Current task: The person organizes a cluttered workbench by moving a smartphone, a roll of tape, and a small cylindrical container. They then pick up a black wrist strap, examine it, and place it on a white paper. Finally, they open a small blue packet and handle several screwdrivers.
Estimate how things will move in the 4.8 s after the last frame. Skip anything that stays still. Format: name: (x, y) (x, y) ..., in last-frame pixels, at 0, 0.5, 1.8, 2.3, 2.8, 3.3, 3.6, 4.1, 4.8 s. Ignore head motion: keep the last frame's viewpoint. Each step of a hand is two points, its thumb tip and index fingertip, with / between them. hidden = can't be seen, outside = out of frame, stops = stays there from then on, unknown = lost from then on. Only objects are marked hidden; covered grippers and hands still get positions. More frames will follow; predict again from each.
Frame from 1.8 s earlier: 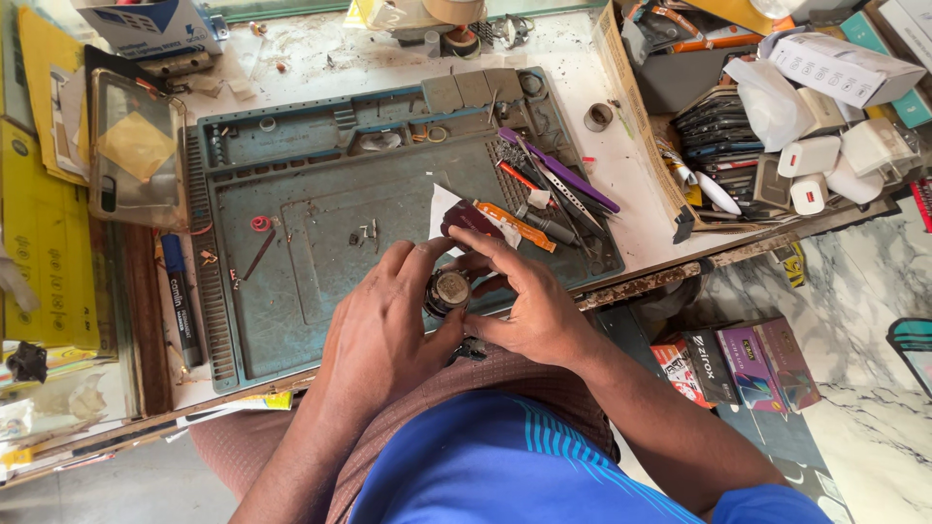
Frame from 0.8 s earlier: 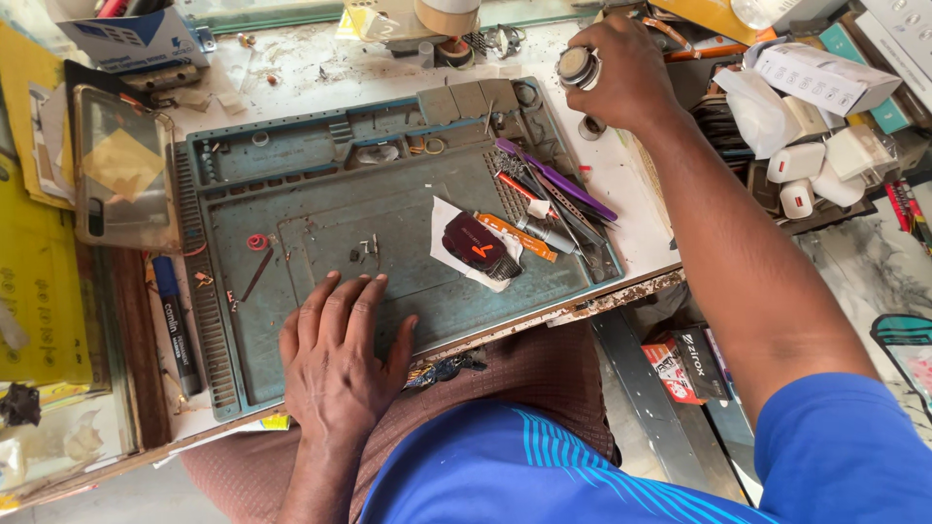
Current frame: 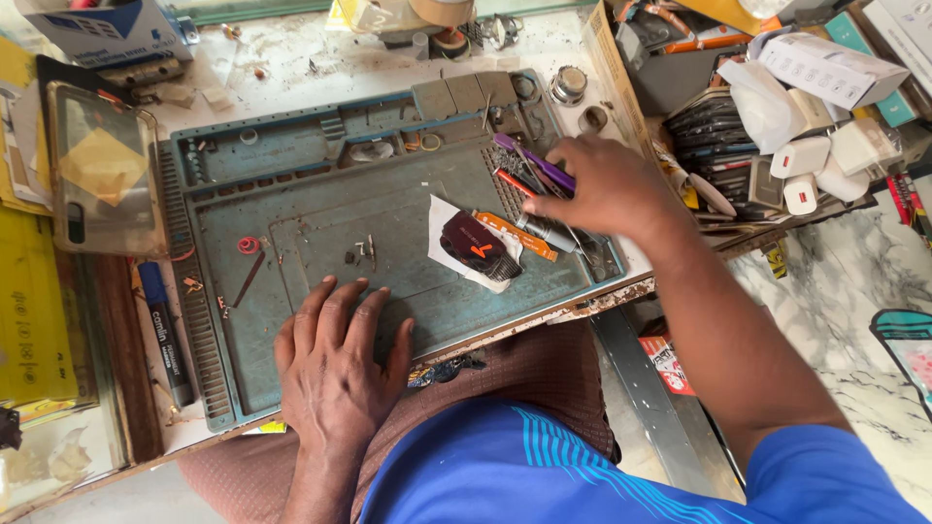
bunch of hand tools with purple brush: (545, 178) (534, 145) (545, 204) (545, 209) (558, 195) (397, 96) (94, 136) (232, 135) (409, 218)
flat orange tool: (517, 236) (517, 236) (519, 230) (511, 222) (526, 219) (330, 152) outside hidden hidden
left hand: (404, 325)/(379, 292) (403, 325)/(380, 294) (404, 324)/(383, 298) (402, 322)/(383, 297) (401, 321)/(382, 296) (399, 317)/(383, 295) (396, 318)/(374, 297) (394, 329)/(377, 305) outside
right hand: (534, 199)/(560, 154) (531, 173)/(553, 161) (541, 238)/(568, 210) (540, 243)/(570, 215) (557, 232)/(577, 209) (391, 171)/(421, 162) outside (184, 166)/(237, 164) (381, 255)/(372, 235)

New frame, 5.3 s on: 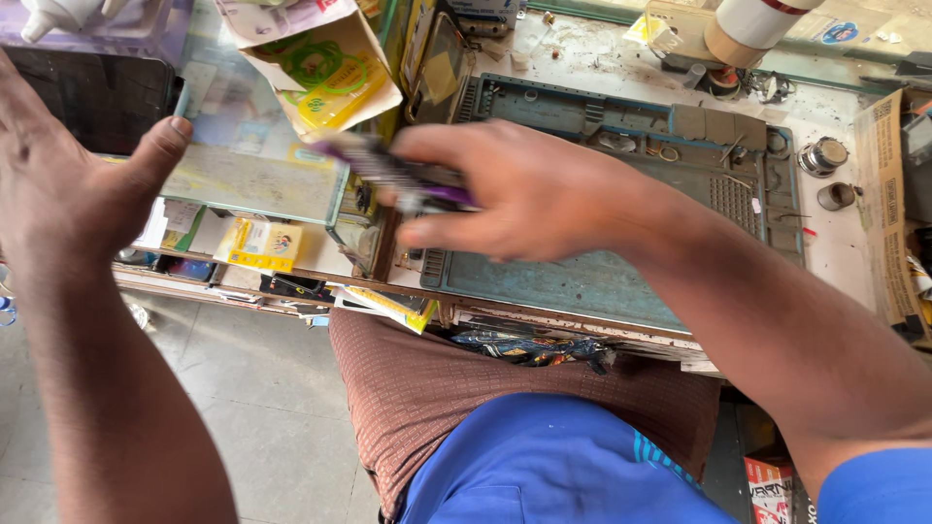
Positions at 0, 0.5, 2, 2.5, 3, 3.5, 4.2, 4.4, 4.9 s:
bunch of hand tools with purple brush: (408, 178) (121, 72) (229, 108) (257, 105) stops
black strap with orange logo: (679, 258) (679, 258) (679, 258) (679, 258) (679, 258) (678, 259) (663, 245) (659, 240) (647, 229)
white paper piece: (665, 257) (665, 257) (665, 257) (665, 257) (665, 257) (658, 240) (721, 223) (754, 203) (627, 189)
black smartphone with light blue edge: (96, 102) hidden (31, 70) stops
right hand: (409, 242)/(402, 193) (218, 104)/(151, 28) (285, 193)/(200, 102) (536, 276)/(506, 241) (740, 315)/(737, 285) (651, 285)/(684, 243) (744, 241)/(752, 217) (747, 230)/(762, 213) (668, 266)/(696, 228)

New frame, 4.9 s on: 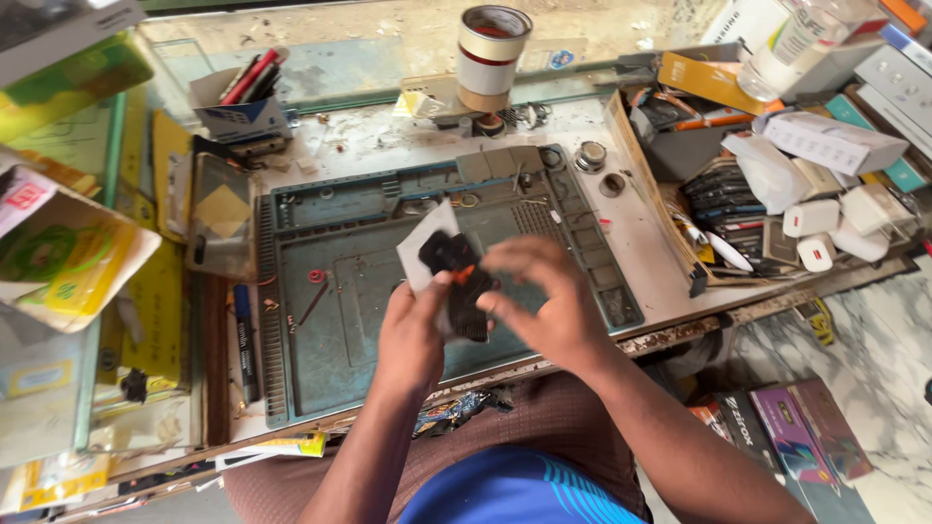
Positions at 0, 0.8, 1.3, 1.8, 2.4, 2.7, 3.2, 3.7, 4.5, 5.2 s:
black strap with orange logo: (457, 279) (504, 258) (497, 268) (497, 264) (503, 263) (508, 265) (556, 249) (572, 253) (564, 261) (556, 284)
white paper piece: (433, 247) (437, 249) (448, 254) (458, 247) (480, 248) (488, 251) (534, 235) (545, 241) (536, 246) (530, 272)
smartphone in pink case: hidden hidden hidden hidden hidden hidden hidden hidden outside (613, 327)
left hand: (444, 280)/(457, 270) (461, 271)/(469, 259) (467, 274)/(473, 274) (475, 269)/(476, 271) (478, 269)/(475, 274) (482, 276)/(473, 282) (473, 280)/(473, 275) (238, 173)/(222, 147) outside (557, 341)/(588, 391)
right hand: (482, 309)/(489, 267) (507, 269)/(499, 260) (500, 279)/(494, 267) (498, 279)/(493, 264) (502, 281)/(494, 266) (508, 278)/(501, 268) (550, 258)/(545, 250) (565, 263)/(562, 254) (555, 273)/(561, 254) (698, 317)/(613, 269)

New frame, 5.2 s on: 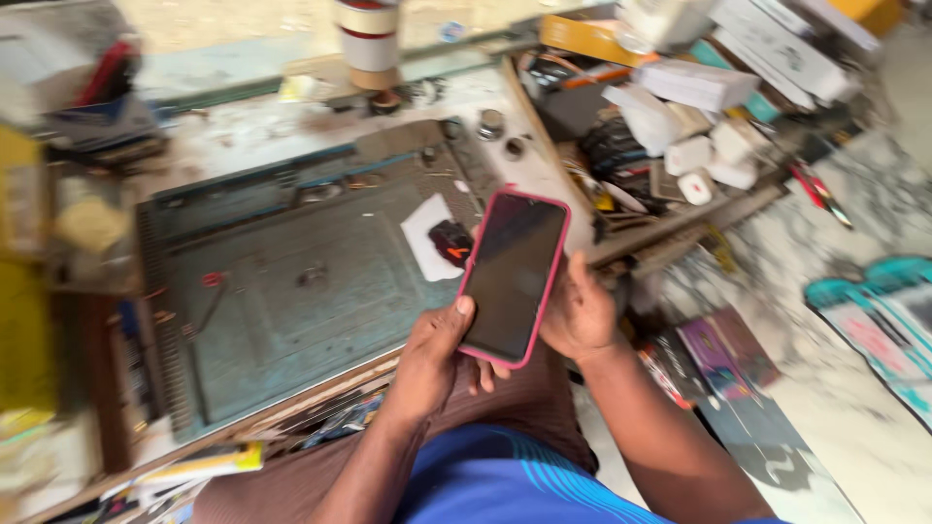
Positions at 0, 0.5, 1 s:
smartphone in pink case: (511, 277) (545, 303) (571, 311)
left hand: (459, 299)/(499, 342) (495, 318)/(529, 358) (530, 332)/(554, 370)
right hand: (583, 253)/(509, 223) (590, 307)/(529, 253) (626, 302)/(560, 259)

